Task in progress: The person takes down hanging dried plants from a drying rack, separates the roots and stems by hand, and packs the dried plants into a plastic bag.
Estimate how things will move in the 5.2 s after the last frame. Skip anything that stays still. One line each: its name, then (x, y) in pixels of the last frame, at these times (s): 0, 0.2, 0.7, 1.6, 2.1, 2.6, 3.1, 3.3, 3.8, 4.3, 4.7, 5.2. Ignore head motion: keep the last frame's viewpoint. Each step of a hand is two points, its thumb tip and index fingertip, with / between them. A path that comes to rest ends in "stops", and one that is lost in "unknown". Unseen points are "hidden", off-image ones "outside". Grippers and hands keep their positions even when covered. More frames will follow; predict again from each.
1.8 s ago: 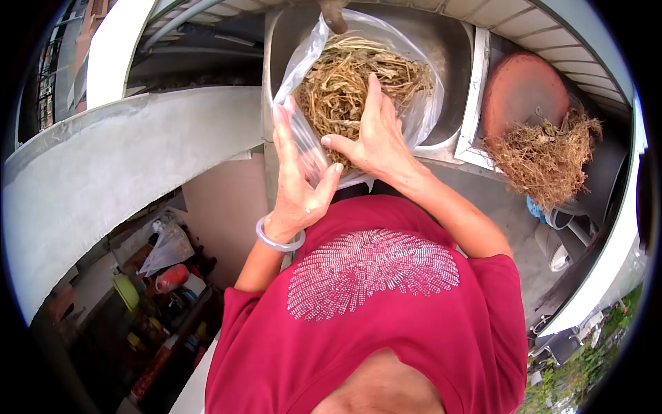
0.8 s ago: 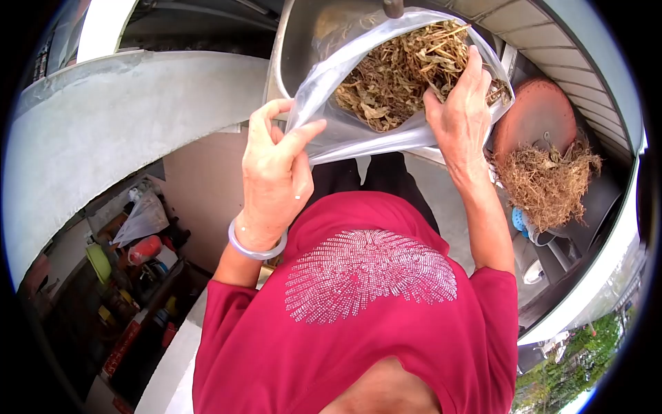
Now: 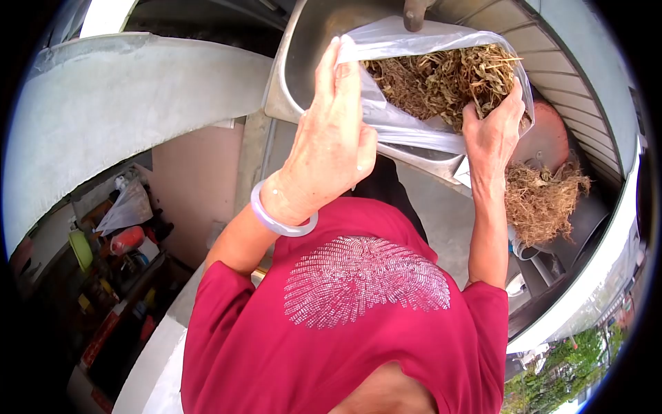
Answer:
clear plastic bag: (434, 88) (439, 81) (446, 84) (417, 90) (397, 128) (418, 124) (413, 136) (426, 119) (436, 132) (445, 143) (447, 145) (432, 122)
bunch of dried leafy stems: (445, 83) (446, 73) (440, 85) (394, 95) (388, 113) (411, 118) (397, 123) (410, 109) (442, 141) (457, 151) (462, 154) (455, 135)
bunch of dried plants with brown roots: (542, 202) (542, 202) (542, 202) (542, 202) (542, 202) (542, 202) (542, 202) (542, 202) (542, 202) (531, 187) (542, 204) (576, 267)
left hand: (355, 122)/(348, 52) (359, 106)/(362, 29) (385, 116)/(377, 15) (345, 147)/(309, 48) (379, 100)/(382, 32) (373, 30)/(384, 22) (377, 49)/(382, 40) (383, 50)/(388, 41) (384, 67)/(399, 58) (407, 112)/(423, 83) (406, 146)/(434, 85) (507, 184)/(559, 159)
right hand: (473, 104)/(517, 77) (463, 107)/(502, 68) (406, 116)/(412, 80) (425, 81)/(426, 61) (400, 119)/(385, 96) (437, 123)/(431, 116) (407, 111)/(404, 107) (403, 112)/(406, 99) (592, 244)/(588, 244) (546, 163)/(560, 194) (558, 190)/(560, 197) (592, 234)/(595, 214)

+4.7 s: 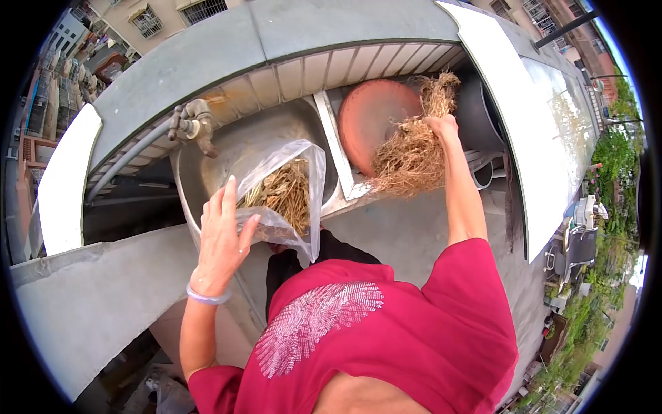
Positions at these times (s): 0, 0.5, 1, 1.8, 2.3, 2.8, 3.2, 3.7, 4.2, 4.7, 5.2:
clear plastic bag: (279, 195) (259, 192) (259, 192) (259, 192) (259, 192) (259, 192) (269, 198) (247, 204) (259, 231) (237, 205) (257, 211)
bunch of dried leafy stems: (281, 193) (257, 191) (257, 191) (257, 191) (257, 191) (257, 191) (267, 207) (236, 201) hidden hidden hidden
bunch of dried plants with brown roots: (416, 145) (432, 148) (383, 140) (393, 84) (365, 70) (376, 110) (397, 134) (300, 161) (220, 204) (231, 207) (271, 205)
left hand: (252, 218)/(232, 179) (282, 186)/(276, 147) (342, 179)/(359, 159) (345, 118)/(335, 76) (378, 111)/(325, 77) (391, 177)/(343, 113) (252, 213)/(243, 219) (216, 219)/(192, 178) (215, 227)/(199, 184) (204, 239)/(182, 183) (224, 247)/(212, 190)
right hand: (426, 120)/(437, 121) (446, 111)/(440, 98) (389, 87)/(377, 87) (359, 108)/(376, 85) (366, 175)/(367, 76) (359, 149)/(376, 97) (409, 133)/(404, 100) (304, 190)/(305, 154) (242, 197)/(216, 167) (263, 180)/(233, 172) (248, 182)/(239, 179)

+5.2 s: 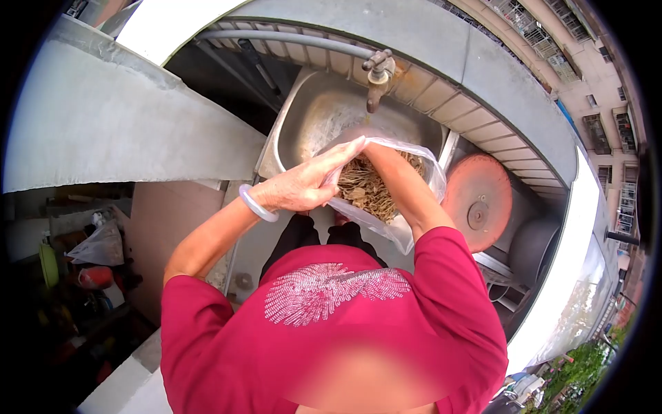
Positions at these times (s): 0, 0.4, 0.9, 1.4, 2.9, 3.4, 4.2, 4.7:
clear plastic bag: (383, 186) (382, 183) (399, 167) (396, 158) (169, 288) (137, 295) (102, 261) (89, 286)
bunch of dried plants with brown roots: (370, 184) (372, 188) (398, 183) (396, 146) (146, 295) (133, 294) (101, 264) (89, 287)
left hand: (327, 188)/(361, 138) (333, 166)/(375, 135) (377, 166)/(389, 155) (368, 126)/(372, 120) (110, 268)/(122, 268) (164, 328)/(163, 327) (117, 265)/(110, 265) (92, 292)/(92, 292)
right hand: (353, 147)/(346, 138) (357, 159)/(347, 150) (360, 169)/(353, 154) (389, 176)/(387, 157) (200, 341)/(195, 326) (125, 276)/(122, 276) (81, 256)/(81, 256) (73, 268)/(73, 267)

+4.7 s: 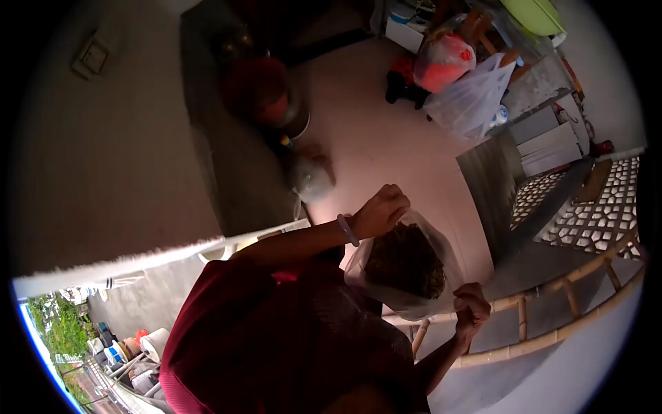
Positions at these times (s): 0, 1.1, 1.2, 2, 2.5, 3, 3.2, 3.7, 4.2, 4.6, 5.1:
clear plastic bag: (403, 264) outside outside (251, 1) outside outside outside (286, 10) (296, 12) (297, 9) (315, 17)
bunch of dried plants with brown roots: (403, 261) outside outside outside outside outside outside outside (296, 5) (307, 10) (323, 14)
small bundle of pale dried stalks: hidden hidden hidden hidden (216, 33) outside (265, 2) (304, 45) (293, 5) (295, 13) (313, 24)
left hand: (402, 212)/(404, 207) (271, 2)/(272, 3) (262, 1)/(264, 4) (250, 1)/(242, 7) (242, 5)/(246, 17) (245, 3)/(241, 19) outside/(249, 10) outside/(275, 0) outside/(277, 6) (290, 10)/(287, 21) (308, 26)/(307, 38)
right hand: (454, 301)/(457, 297) outside outside (232, 43)/(224, 43) (220, 34)/(217, 35) outside (256, 8)/(260, 12) (280, 45)/(282, 53) (286, 10)/(285, 16) outside/(289, 7) (310, 3)/outside

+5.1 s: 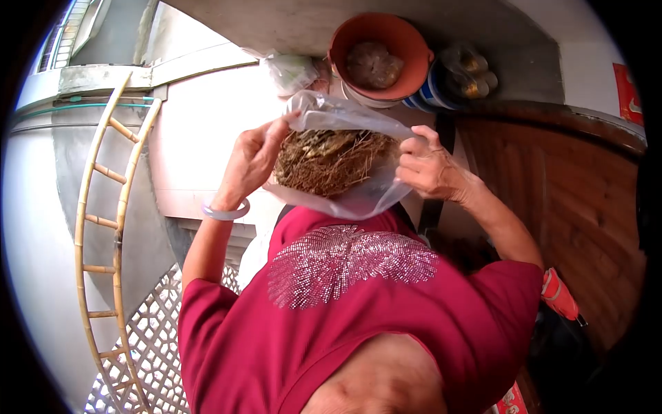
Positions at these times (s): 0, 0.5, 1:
clear plastic bag: (339, 157) (354, 133) (386, 145)
small bundle of pale dried stalks: (323, 145) (351, 148) (389, 143)
left hand: (289, 129)/(299, 121) (359, 194)/(344, 184) (352, 160)/(361, 140)
right hand: (405, 177)/(412, 175) (379, 161)/(385, 158) (433, 171)/(444, 158)

